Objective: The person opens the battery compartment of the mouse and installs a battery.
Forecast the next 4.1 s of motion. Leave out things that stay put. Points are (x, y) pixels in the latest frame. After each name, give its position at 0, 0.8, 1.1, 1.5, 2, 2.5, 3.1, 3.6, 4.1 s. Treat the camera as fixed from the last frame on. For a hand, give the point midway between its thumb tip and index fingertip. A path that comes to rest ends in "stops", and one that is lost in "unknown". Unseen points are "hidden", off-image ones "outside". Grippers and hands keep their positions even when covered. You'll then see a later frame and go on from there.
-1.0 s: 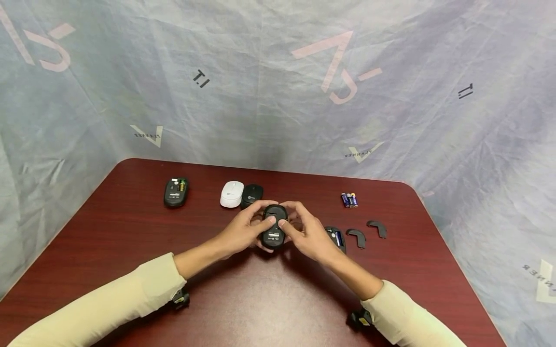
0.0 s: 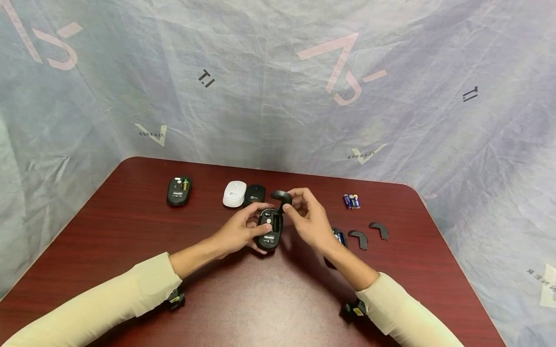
black wireless mouse: (269, 229) (261, 220) stops
black battery cover: (282, 198) (285, 243) (282, 247) stops
left hand: (273, 217) (264, 208) stops
right hand: (286, 201) (287, 244) (285, 249) (284, 250) (293, 236) (325, 210) (356, 195) stops

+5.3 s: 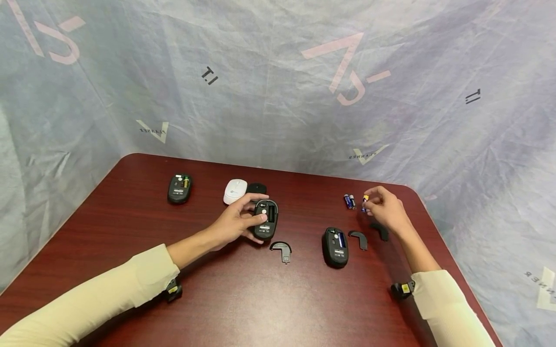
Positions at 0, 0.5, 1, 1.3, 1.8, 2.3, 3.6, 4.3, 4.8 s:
black wireless mouse: (265, 220) (267, 220) (268, 221) (269, 221) (269, 222) (269, 222) (265, 226) (256, 226) (241, 231)
blue and yellow battery: (365, 203) (346, 201) (318, 205) (303, 208) (286, 208) (277, 213) (272, 221) (263, 220) (248, 226)
left hand: (268, 208) (269, 208) (270, 209) (271, 210) (272, 210) (272, 209) (270, 209) (261, 209) (247, 217)
right hand: (365, 198) (348, 197) (319, 201) (305, 205) (288, 204) (276, 209) (271, 214) (261, 212) (249, 219)

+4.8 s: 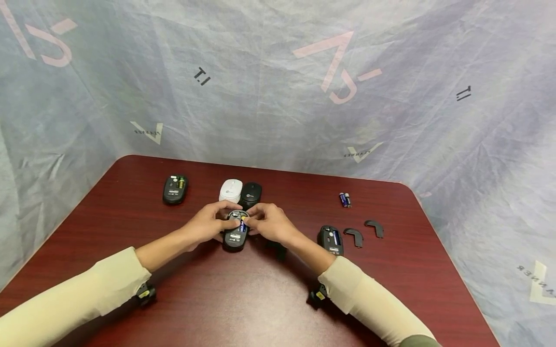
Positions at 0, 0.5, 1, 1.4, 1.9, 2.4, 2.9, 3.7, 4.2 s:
black wireless mouse: (235, 230) (225, 233) stops
blue and yellow battery: (243, 226) (231, 227) (229, 227) (230, 227) (230, 227) (230, 227) (230, 227) hidden hidden
black wireless mouse: (251, 195) (251, 195) (251, 195) (251, 195) (251, 195) (251, 195) (253, 197) (279, 201) (292, 204)
left hand: (242, 217) (231, 219) (227, 218) (226, 212) (234, 199) (249, 194) (252, 197) (279, 202) (293, 205)
right hand: (244, 218) (233, 223) (231, 222) (238, 219) (258, 204) (259, 197) (257, 201) (286, 203) (299, 205)

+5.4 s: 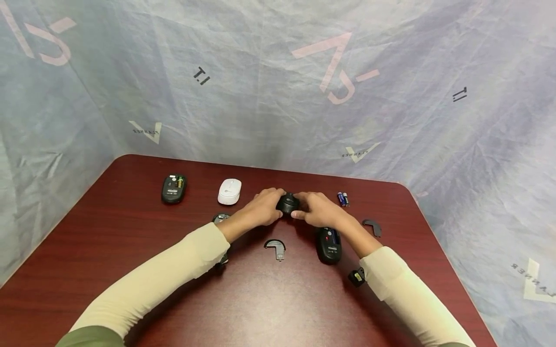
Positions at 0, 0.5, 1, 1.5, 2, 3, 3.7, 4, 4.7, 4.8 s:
black wireless mouse: (288, 203) (288, 197) (286, 205) (282, 208) (281, 211) stops
black battery cover: hidden hidden (289, 192) (285, 192) (285, 196) (288, 185) (305, 202) (300, 226) stops
left hand: (285, 203) (288, 195) (287, 196) (285, 192) (285, 195) stops
right hand: (292, 206) (295, 196) (294, 196) (286, 198) (285, 201) (291, 189) (310, 205) (304, 225) stops

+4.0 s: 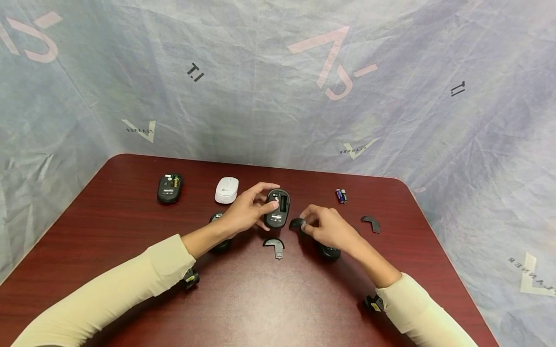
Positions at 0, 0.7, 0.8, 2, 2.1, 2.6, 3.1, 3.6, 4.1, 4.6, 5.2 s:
black and silver battery: (344, 196) (344, 196) (344, 196) (344, 196) (344, 196) (352, 197) (352, 197) (334, 196) (311, 196) (293, 196) (287, 206)
right hand: (302, 223) (302, 225) (304, 223) (344, 193) (345, 194) (352, 195) (351, 193) (335, 192) (312, 191) (294, 192) (287, 199)

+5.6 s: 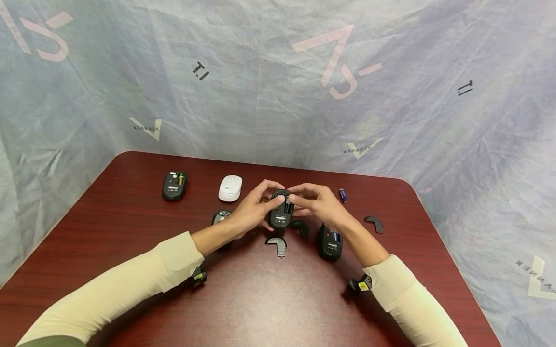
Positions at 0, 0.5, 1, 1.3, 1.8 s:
black wireless mouse: (281, 209) (280, 214) (278, 212) (273, 211) (260, 218)
black and silver battery: (288, 205) (286, 209) (284, 206) (278, 205) (266, 212)
left hand: (285, 193) (285, 198) (281, 195) (274, 197) (262, 202)
right hand: (290, 194) (286, 200) (285, 196) (280, 198) (267, 203)

